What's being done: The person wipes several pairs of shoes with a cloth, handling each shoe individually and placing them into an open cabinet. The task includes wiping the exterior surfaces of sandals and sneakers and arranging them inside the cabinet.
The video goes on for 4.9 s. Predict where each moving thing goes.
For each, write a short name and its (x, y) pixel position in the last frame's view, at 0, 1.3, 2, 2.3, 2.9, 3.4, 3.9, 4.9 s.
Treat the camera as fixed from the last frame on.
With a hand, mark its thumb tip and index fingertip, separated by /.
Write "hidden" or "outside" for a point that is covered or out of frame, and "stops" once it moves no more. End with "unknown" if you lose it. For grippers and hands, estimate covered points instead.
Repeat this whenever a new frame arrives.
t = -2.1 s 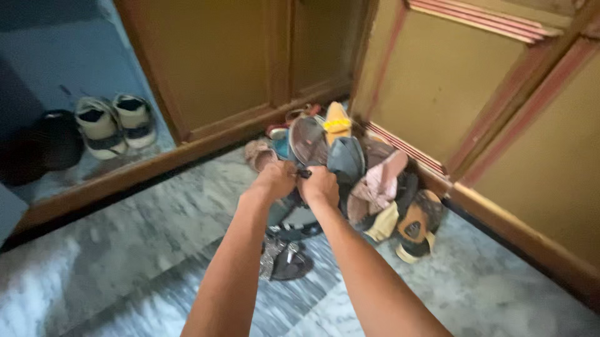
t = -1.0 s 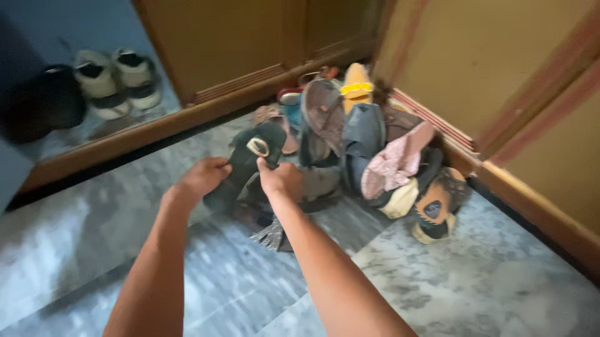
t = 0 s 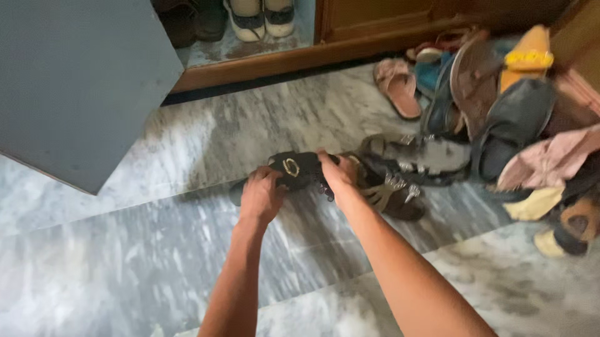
dark green slide sandal with gold buckle: (279, 176) (284, 173) (281, 173) (279, 172) (277, 173) (282, 169) (278, 169) (285, 164)
black and orange cloth: (327, 183) (309, 168) (311, 168) (311, 156) (297, 182) (320, 176) (320, 171) (320, 164)
left hand: (286, 186)/(282, 173) (284, 184)/(273, 164) (284, 185)/(272, 162) (291, 190)/(275, 157) (287, 186)/(274, 158) (287, 175)/(282, 171) (291, 178)/(281, 167) (296, 168)/(280, 144)
right hand: (320, 150)/(326, 158) (318, 175)/(307, 163) (320, 174)/(307, 161) (313, 159)/(306, 144) (304, 189)/(299, 178) (318, 175)/(328, 168) (315, 175)/(325, 169) (314, 163)/(320, 152)

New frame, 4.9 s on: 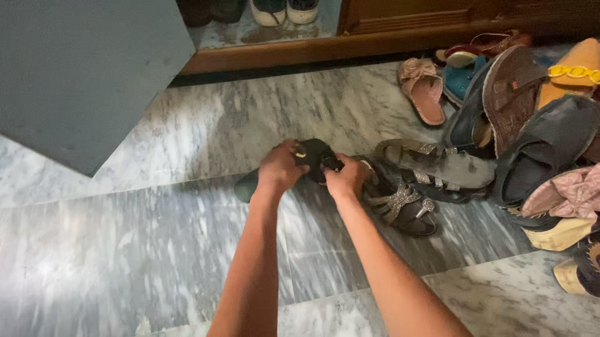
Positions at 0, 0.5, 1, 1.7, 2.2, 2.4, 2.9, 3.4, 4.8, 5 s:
dark green slide sandal with gold buckle: (292, 164) (290, 165) (290, 164) (288, 163) (290, 162) (273, 176) (289, 167) (289, 167) (277, 154) (278, 145)
black and orange cloth: (331, 166) (321, 176) (328, 155) (313, 159) (331, 155) (293, 154) (325, 157) (308, 177) (312, 147) (300, 144)
left hand: (305, 169)/(289, 142) (303, 166)/(294, 148) (302, 164)/(291, 148) (297, 170)/(297, 161) (294, 170)/(295, 163) (294, 172)/(295, 161) (296, 173)/(296, 157) (296, 167)/(296, 161) (306, 169)/(308, 162) (304, 173)/(311, 165)
right hand: (324, 165)/(332, 153) (314, 178)/(319, 175) (323, 158)/(329, 146) (312, 158)/(315, 148) (328, 161)/(329, 152) (307, 155)/(297, 138) (327, 160)/(326, 151) (320, 186)/(312, 171) (321, 152)/(313, 140) (314, 148)/(299, 133)

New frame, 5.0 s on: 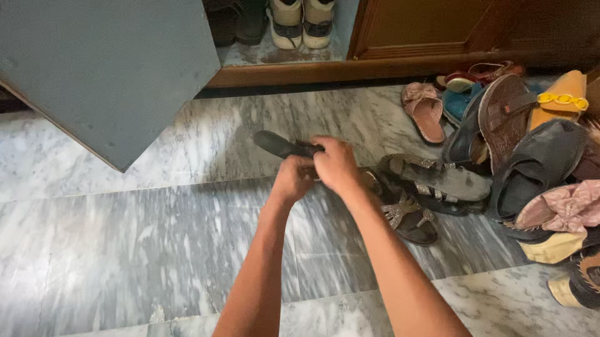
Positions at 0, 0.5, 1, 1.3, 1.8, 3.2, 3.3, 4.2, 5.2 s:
dark green slide sandal with gold buckle: (291, 150) (296, 150) (294, 153) (301, 155) (286, 173) (291, 159) (290, 157) (291, 157) (291, 151)
black and orange cloth: (311, 148) (322, 152) (346, 161) (348, 138) (329, 177) (295, 168) (306, 170) (307, 172) (299, 154)
left hand: (313, 176)/(320, 168) (318, 171)/(317, 168) (307, 153)/(300, 154) (297, 144)/(291, 145) (287, 161)/(282, 154) (277, 167)/(280, 153) (278, 165)/(282, 155) (279, 161)/(283, 154) (283, 151)/(279, 143)
right hand: (323, 152)/(310, 139) (329, 157)/(321, 144) (352, 164)/(345, 147) (337, 155)/(343, 124) (333, 172)/(326, 161) (270, 185)/(283, 165) (268, 177)/(281, 164) (272, 181)/(285, 162) (302, 172)/(295, 162)

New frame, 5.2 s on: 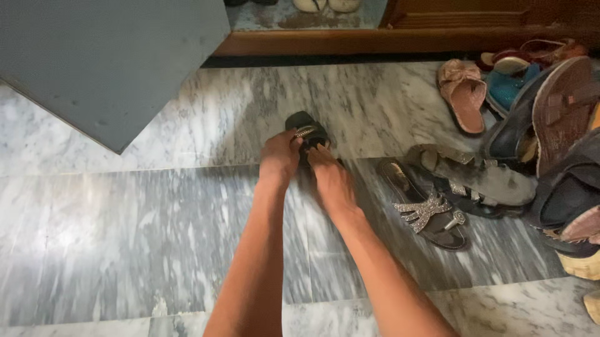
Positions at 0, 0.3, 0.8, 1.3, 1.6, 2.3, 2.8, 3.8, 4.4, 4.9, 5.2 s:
dark green slide sandal with gold buckle: (307, 140) (308, 145) (308, 141) (309, 141) (300, 139) (302, 141) (298, 140) (299, 130) (293, 124) (320, 137) (300, 112)
black and orange cloth: (317, 145) (319, 152) (323, 155) (317, 144) (308, 146) (342, 157) (335, 132) (321, 139) (318, 132) (337, 124) (309, 144)
left hand: (299, 140)/(294, 130) (300, 142)/(296, 132) (302, 141)/(297, 131) (304, 173)/(302, 164) (302, 177)/(303, 170) (331, 162)/(335, 161) (297, 163)/(299, 152) (301, 150)/(287, 145) (285, 127)/(288, 125) (295, 136)/(327, 141) (278, 119)/(315, 119)
right hand: (319, 166)/(313, 154) (322, 185)/(316, 158) (318, 172)/(308, 156) (328, 175)/(318, 153) (318, 174)/(311, 162) (350, 152)/(346, 145) (342, 139)/(340, 126) (322, 144)/(321, 138) (311, 140)/(311, 136) (326, 137)/(335, 126) (313, 153)/(313, 135)

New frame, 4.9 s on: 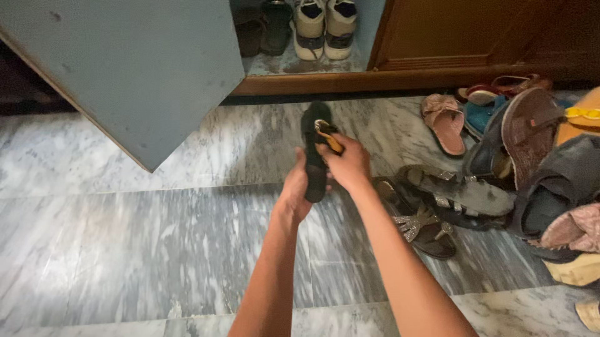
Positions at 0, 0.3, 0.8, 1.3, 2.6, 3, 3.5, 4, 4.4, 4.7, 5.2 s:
dark green slide sandal with gold buckle: (316, 150) (300, 131) (307, 130) (282, 129) (294, 156) (293, 141) (294, 143) (278, 79) (269, 51) (245, 11) (236, 20)
black and orange cloth: (329, 139) (307, 154) (327, 136) (315, 161) (314, 155) (318, 130) (300, 92) (304, 114) (290, 107) (267, 71) hidden
left hand: (296, 149)/(322, 154) (282, 136)/(311, 135) (310, 143)/(303, 130) (294, 139)/(267, 134) (260, 137)/(307, 159) (264, 117)/(307, 135) (287, 107)/(302, 129) (272, 64)/(285, 85) (260, 40)/(270, 55) (254, 24)/(237, 34) (242, 38)/(238, 49)
right hand: (321, 148)/(328, 140) (310, 161)/(309, 146) (322, 140)/(330, 126) (307, 165)/(311, 154) (313, 158)/(312, 150) (315, 136)/(316, 130) (301, 108)/(300, 91) (294, 85)/(297, 101) (286, 75)/(286, 91) (264, 48)/(274, 62) (252, 53)/(253, 58)

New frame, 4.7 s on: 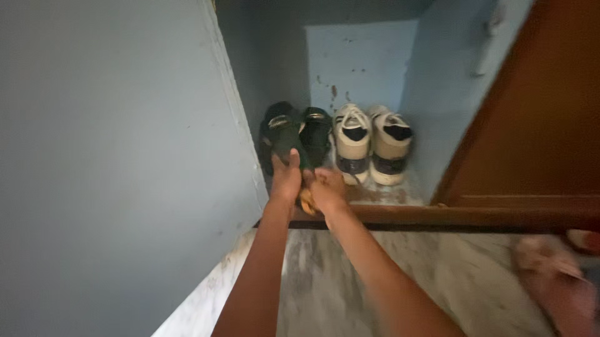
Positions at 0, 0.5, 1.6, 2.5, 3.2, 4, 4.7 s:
black and orange cloth: (307, 198) hidden (304, 170) hidden (333, 184) (566, 320) outside
left hand: (295, 151)/(275, 153) (281, 153)/(276, 161) (290, 175)/(288, 161) (302, 178)/(301, 177) (331, 195)/(322, 186) (567, 308)/(530, 278) outside
right hand: (306, 173)/(317, 187) (292, 161)/(292, 164) (316, 176)/(318, 175) (316, 176)/(314, 162) (350, 214)/(354, 203) outside outside

